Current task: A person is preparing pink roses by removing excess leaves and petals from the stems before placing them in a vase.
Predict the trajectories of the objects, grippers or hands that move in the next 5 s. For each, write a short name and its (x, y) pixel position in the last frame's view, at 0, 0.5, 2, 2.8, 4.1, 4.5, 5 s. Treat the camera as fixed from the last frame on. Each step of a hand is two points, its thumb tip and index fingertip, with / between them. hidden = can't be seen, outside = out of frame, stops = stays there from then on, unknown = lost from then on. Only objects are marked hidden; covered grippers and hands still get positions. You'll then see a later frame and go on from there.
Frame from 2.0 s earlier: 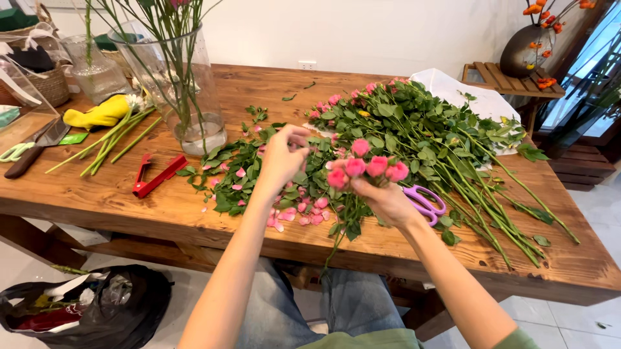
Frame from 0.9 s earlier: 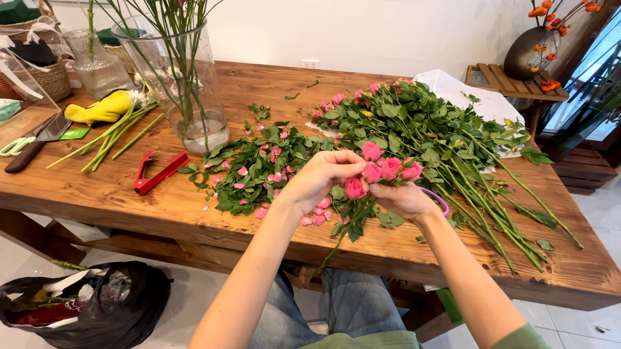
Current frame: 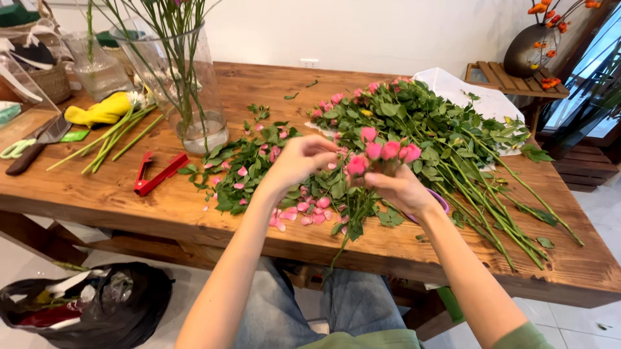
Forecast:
left hand: (339, 157)/(340, 148) (359, 177)/(358, 153) (345, 161)/(348, 169) (350, 153)/(343, 150) (354, 165)/(355, 152) (352, 161)/(352, 154) (340, 134)/(335, 129)
right hand: (364, 179)/(355, 156) (365, 174)/(371, 155) (345, 161)/(367, 154) (343, 158)/(370, 150) (361, 171)/(380, 157) (362, 171)/(381, 156) (354, 166)/(365, 150)

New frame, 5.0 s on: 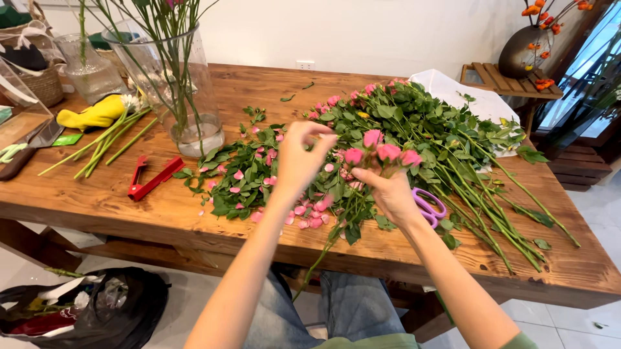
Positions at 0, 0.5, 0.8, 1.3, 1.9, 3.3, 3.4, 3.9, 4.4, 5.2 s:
pink spray rose stem: (365, 176) (357, 168) (350, 161) (355, 166) (352, 162) (353, 167) stops
left hand: (337, 137)/(332, 132) (366, 151)/(359, 149) (357, 147)/(349, 141) (360, 156)/(350, 157) (357, 162)/(345, 162) (352, 156)/(346, 156) (351, 150)/(346, 153) (356, 140)/(352, 138) (353, 153)/(352, 158) (358, 155)/(357, 148)
right hand: (351, 169)/(362, 153) (361, 168)/(354, 144) (354, 160)/(351, 147) (359, 160)/(354, 159) (354, 153)/(350, 144) (353, 158)/(355, 155) (351, 158)/(352, 155) (354, 161)/(358, 158) (356, 159)/(360, 162) (356, 163)/(360, 164)

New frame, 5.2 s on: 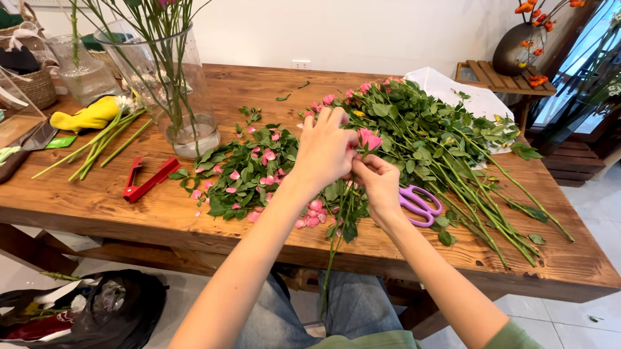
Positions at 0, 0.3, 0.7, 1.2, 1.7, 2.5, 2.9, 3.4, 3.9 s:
left hand: (352, 154)/(352, 148) (357, 156)/(357, 156) (345, 147)/(339, 148) (361, 148)/(353, 151) (353, 152)/(352, 157) (362, 151)/(355, 151) (342, 138)/(342, 138) (347, 153)/(347, 139) (344, 154)/(356, 139)
right hand: (351, 163)/(355, 163) (352, 160)/(355, 161) (356, 157)/(357, 154) (356, 157)/(357, 154) (359, 155)/(360, 154) (362, 160)/(360, 155) (367, 158)/(363, 154) (357, 181)/(357, 169) (350, 160)/(351, 157)

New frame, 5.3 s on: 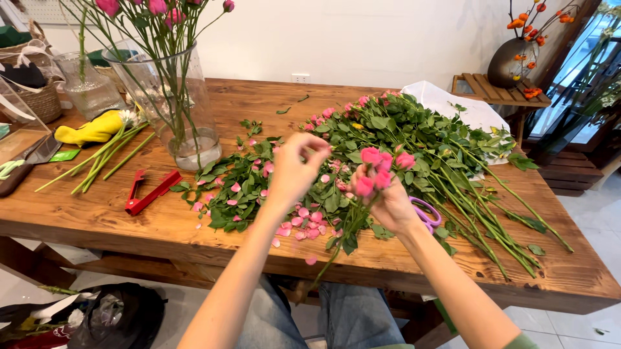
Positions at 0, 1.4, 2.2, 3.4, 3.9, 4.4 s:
pink spray rose stem: (373, 186) (366, 184) (359, 183) (353, 174) (360, 167) (357, 170)
left hand: (331, 155)/(329, 149) (366, 159)/(357, 156) (333, 151)/(330, 141) (358, 162)/(351, 153) (364, 148)/(362, 142) (366, 147)/(360, 145)
right hand: (371, 173)/(366, 172) (360, 162)/(355, 162) (352, 166)/(349, 162) (351, 170)/(366, 154) (363, 153)/(355, 151) (363, 156)/(357, 157)

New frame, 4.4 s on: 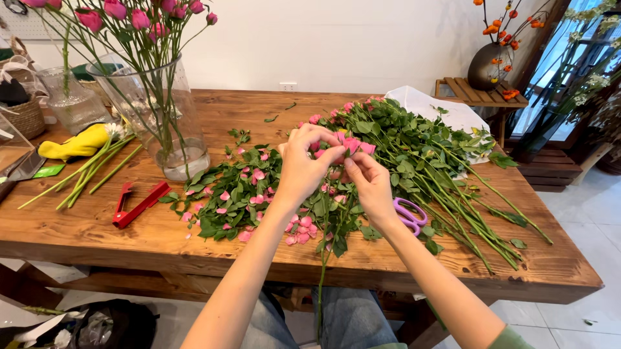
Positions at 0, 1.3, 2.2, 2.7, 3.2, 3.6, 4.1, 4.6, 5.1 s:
left hand: (347, 149)/(341, 148) (344, 144)/(340, 147) (334, 138)/(334, 135) (348, 153)/(334, 146) (345, 155)/(337, 158) (299, 136)/(292, 142) (344, 149)/(338, 149) (329, 139)/(324, 140) (338, 146)/(336, 140)

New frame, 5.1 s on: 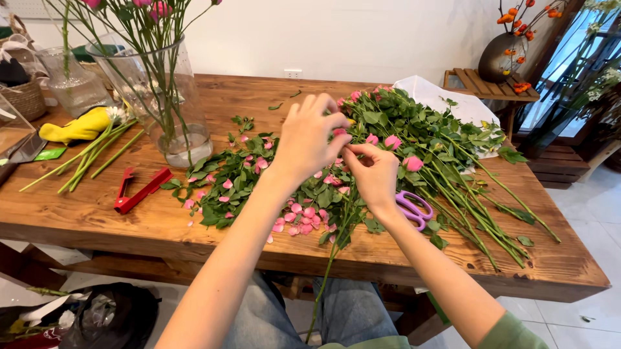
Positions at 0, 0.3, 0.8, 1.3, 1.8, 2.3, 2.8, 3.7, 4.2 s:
pink spray rose stem: (349, 174) (353, 174) (353, 174) (355, 173) (355, 173) (343, 169) (322, 167) (286, 190) (241, 196)
purple-handled scissors: (411, 207) (411, 207) (411, 207) (411, 207) (411, 207) (411, 207) (411, 207) (411, 207) (399, 205)
left hand: (346, 136)/(344, 129) (348, 142)/(343, 143) (328, 125)/(328, 119) (351, 139)/(346, 140) (307, 107)/(303, 112) (335, 233)/(326, 190) (330, 245)/(334, 234) (232, 214)/(228, 215) (203, 220)/(203, 221)
right hand: (343, 151)/(340, 147) (344, 151)/(342, 149) (346, 153)/(345, 147) (348, 151)/(345, 147) (352, 151)/(348, 146) (368, 147)/(361, 151) (363, 132)/(355, 137) (300, 179)/(288, 156) (394, 211)/(395, 193)

